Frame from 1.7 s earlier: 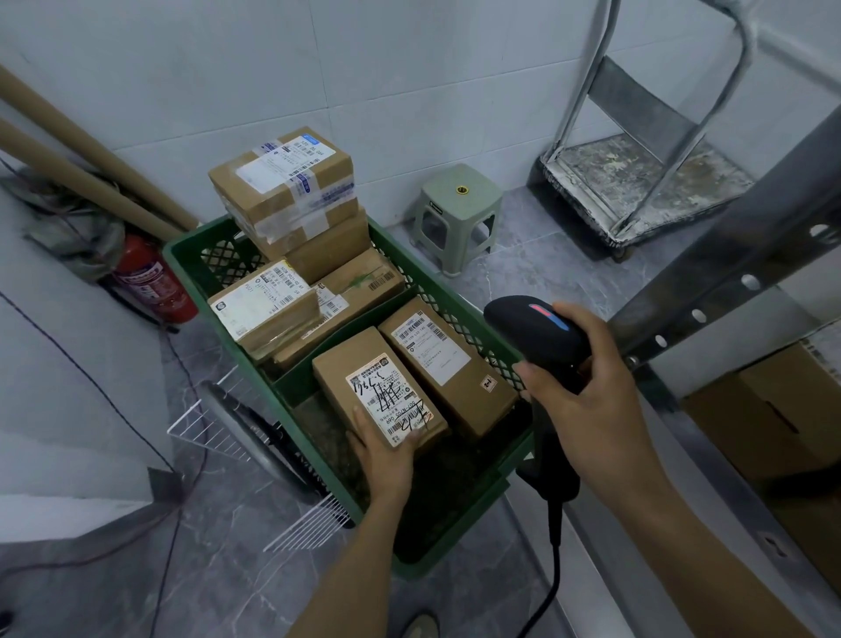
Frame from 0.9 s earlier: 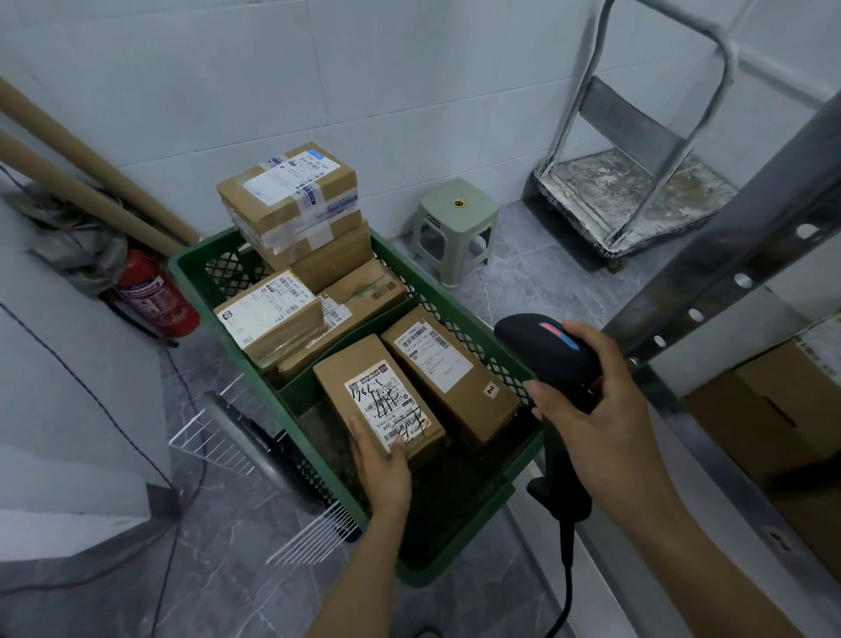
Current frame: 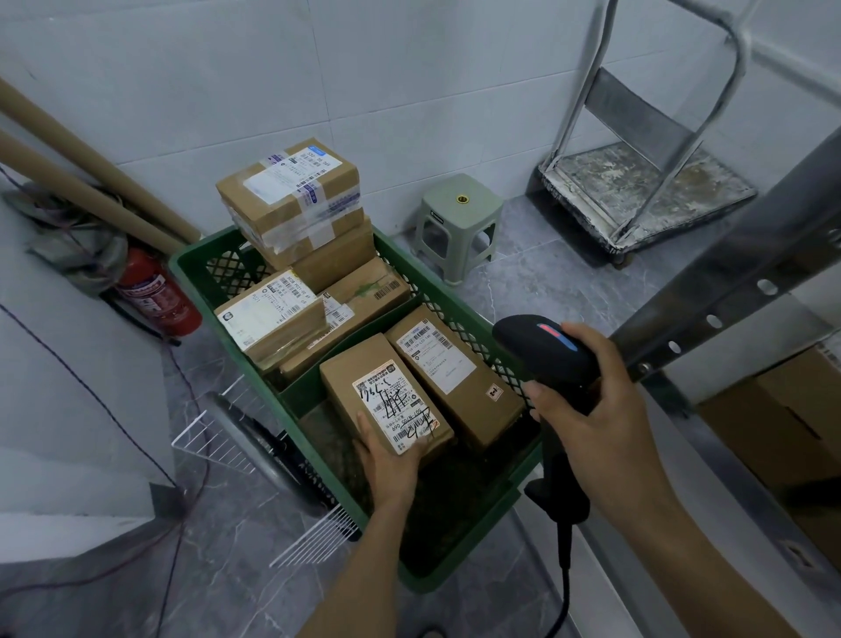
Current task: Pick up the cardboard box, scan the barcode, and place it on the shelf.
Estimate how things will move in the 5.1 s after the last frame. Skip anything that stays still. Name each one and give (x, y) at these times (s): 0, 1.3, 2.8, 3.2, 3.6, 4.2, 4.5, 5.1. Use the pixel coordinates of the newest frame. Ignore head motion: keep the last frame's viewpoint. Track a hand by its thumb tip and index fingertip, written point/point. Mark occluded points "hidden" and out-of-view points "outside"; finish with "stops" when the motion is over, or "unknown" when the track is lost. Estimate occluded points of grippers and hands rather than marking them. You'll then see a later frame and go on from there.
black handheld barcode scanner: (559, 371) (556, 369) (492, 359) (500, 361) (506, 365) (559, 386) (629, 453) hidden
cardboard box with scribbled label: (386, 397) (386, 385) (384, 385) (384, 386) (385, 388) (390, 379) (381, 370) (327, 562)
left hand: (426, 439)/(358, 410) (413, 427)/(356, 401) (406, 418)/(344, 406) (405, 421)/(350, 412) (401, 424)/(344, 415) (403, 426)/(338, 395) (386, 438)/(321, 373) outside/(208, 502)
right hand: (523, 385)/(551, 329) (525, 384)/(553, 332) (469, 373)/(483, 328) (478, 374)/(494, 328) (483, 378)/(500, 336) (521, 396)/(554, 340) (561, 463)/(625, 371) unknown

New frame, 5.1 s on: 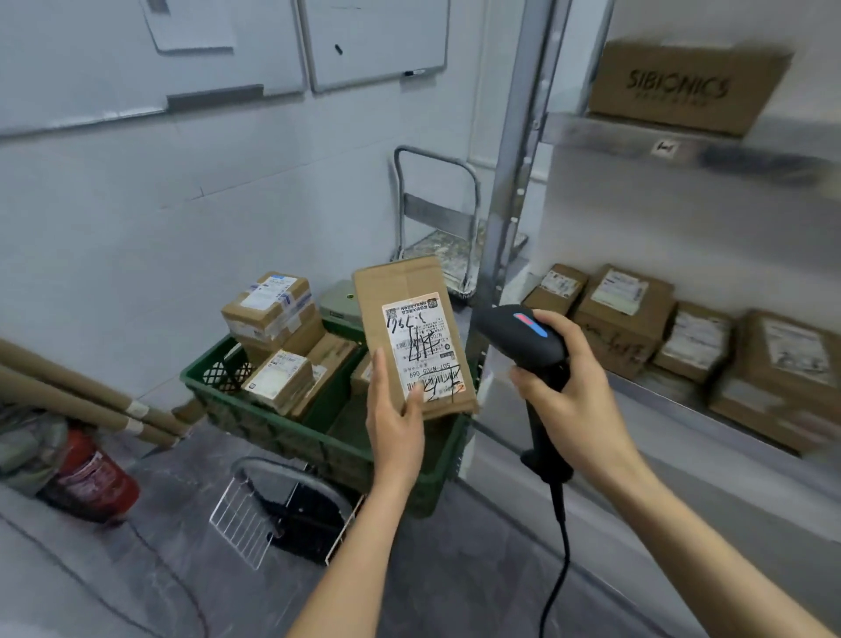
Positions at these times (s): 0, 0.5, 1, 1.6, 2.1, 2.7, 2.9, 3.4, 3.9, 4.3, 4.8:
black handheld barcode scanner: (536, 357) (735, 440) outside outside outside outside outside outside outside outside outside
cardboard box with scribbled label: (413, 338) (496, 328) (565, 286) (603, 277) (624, 270) (638, 269) (651, 265) (778, 211) (837, 132) outside outside
left hand: (420, 382)/(378, 344) (510, 395)/(468, 344) (578, 356)/(544, 299) (614, 339)/(587, 283) (635, 332)/(607, 276) (648, 334)/(625, 272) (656, 327)/(637, 262) (818, 268)/(802, 178) outside outside outside
right hand: (513, 372)/(526, 316) (689, 454)/(730, 388) (782, 474)/outside (783, 455)/outside (806, 455)/outside (821, 466)/outside outside outside outside outside outside

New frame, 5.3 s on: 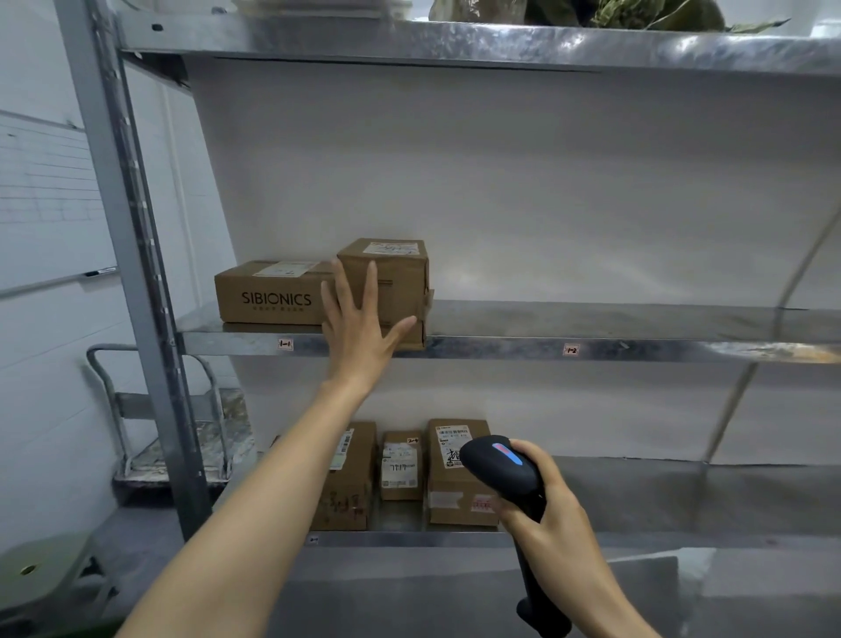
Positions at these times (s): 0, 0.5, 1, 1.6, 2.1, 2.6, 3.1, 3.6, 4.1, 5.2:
black handheld barcode scanner: (516, 483) (514, 471) (524, 464) (526, 494) (370, 582) (154, 603) (91, 564) (128, 503) (132, 520) (138, 565)
left hand: (416, 315)/(367, 261) (413, 314)/(368, 270) (420, 319)/(369, 275) (364, 386)/(297, 344) (128, 626)/(24, 585) outside outside outside outside outside
right hand: (503, 512)/(498, 449) (498, 502)/(497, 441) (508, 490)/(509, 431) (512, 518)/(507, 451) (342, 610)/(344, 532) (126, 633)/(126, 551) (60, 590)/(69, 520) (109, 526)/(97, 481) (115, 539)/(109, 502) (130, 587)/(119, 555)

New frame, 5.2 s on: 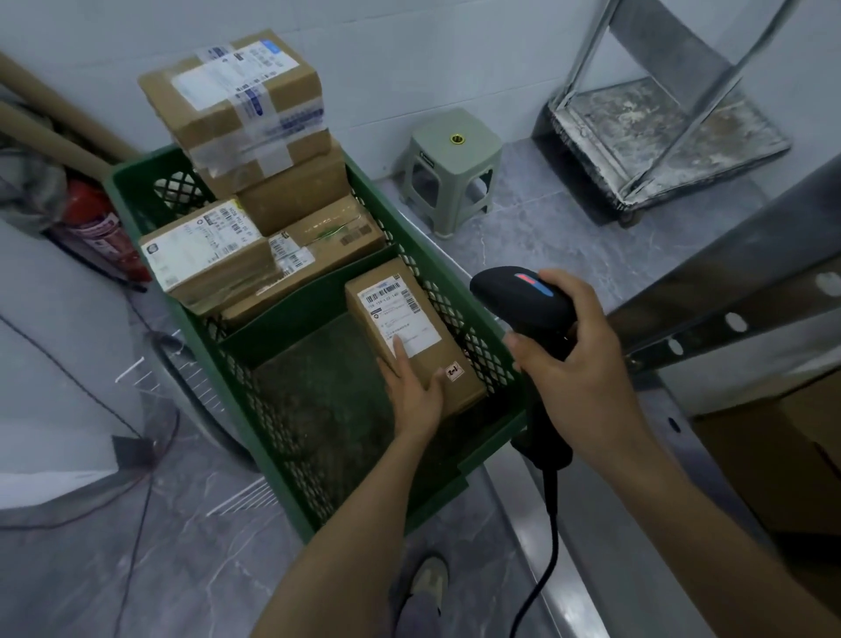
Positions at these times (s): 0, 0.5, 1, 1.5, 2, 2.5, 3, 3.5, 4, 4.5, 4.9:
black handheld barcode scanner: (536, 320) (520, 309) (513, 303) (517, 311) (514, 316) (514, 321) (511, 320) (509, 324) (510, 326) (515, 320) (594, 319)
long cardboard box with 0967 sticker: (413, 337) (410, 341) (407, 340) (404, 342) (402, 345) (401, 346) (401, 351) (402, 350) (401, 356) (388, 353) (371, 330)
left hand: (442, 367)/(393, 333) (445, 377)/(387, 337) (442, 377)/(388, 342) (437, 380)/(385, 350) (429, 385)/(380, 360) (426, 387)/(379, 360) (421, 397)/(375, 366) (422, 398)/(375, 366) (410, 408)/(371, 374) (399, 410)/(354, 375) (387, 405)/(330, 358)
right hand: (504, 336)/(529, 274) (490, 328)/(512, 269) (485, 320)/(506, 264) (488, 331)/(506, 271) (485, 336)/(505, 276) (488, 341)/(506, 283) (482, 339)/(502, 282) (480, 344)/(501, 289) (480, 343)/(503, 288) (480, 338)/(508, 273) (527, 339)/(596, 247)

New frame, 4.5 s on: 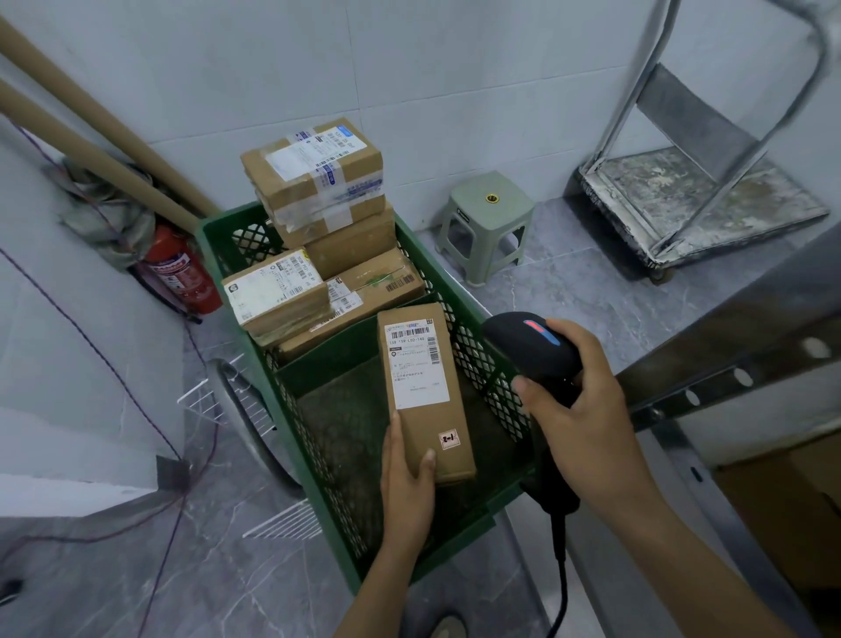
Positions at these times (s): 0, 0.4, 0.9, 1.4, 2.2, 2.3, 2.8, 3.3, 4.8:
black handheld barcode scanner: (544, 364) (608, 363) hidden hidden hidden hidden hidden hidden hidden
long cardboard box with 0967 sticker: (424, 391) (415, 368) (390, 367) outside hidden hidden hidden hidden hidden
left hand: (433, 445)/(393, 408) (426, 435)/(378, 390) (380, 481)/(326, 385) outside unknown
right hand: (513, 379)/(539, 324) (554, 378)/(607, 308) unknown

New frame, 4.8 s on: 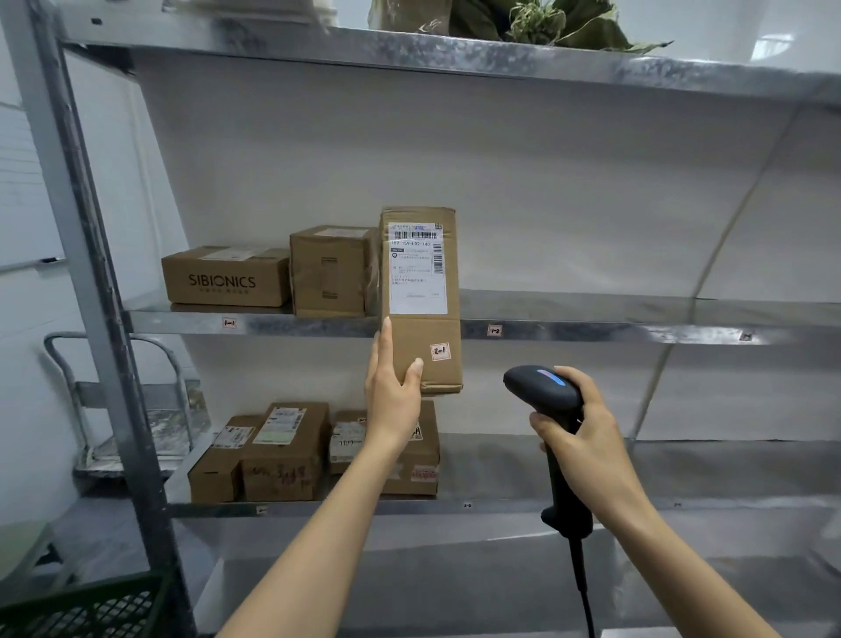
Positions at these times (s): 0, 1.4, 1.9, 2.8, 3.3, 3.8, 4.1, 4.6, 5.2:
black handheld barcode scanner: (556, 408) (522, 379) (530, 385) (530, 394) (531, 393) (546, 393) (524, 394) (411, 424) (144, 509)
long cardboard box with 0967 sticker: (420, 299) (415, 272) (419, 274) (427, 272) (435, 277) (431, 279) (431, 286) (431, 286) hidden
left hand: (417, 356)/(383, 315) (431, 310)/(393, 271) (432, 296)/(400, 260) (430, 281)/(395, 247) (428, 286)/(396, 252) (428, 292)/(389, 258) (403, 327)/(364, 289) (265, 440)/(219, 401) outside
right hand: (533, 415)/(546, 369) (504, 389)/(511, 350) (513, 395)/(519, 356) (513, 409)/(517, 370) (514, 409)/(518, 370) (528, 406)/(534, 367) (504, 404)/(512, 362) (392, 433)/(399, 385) (116, 528)/(121, 468)

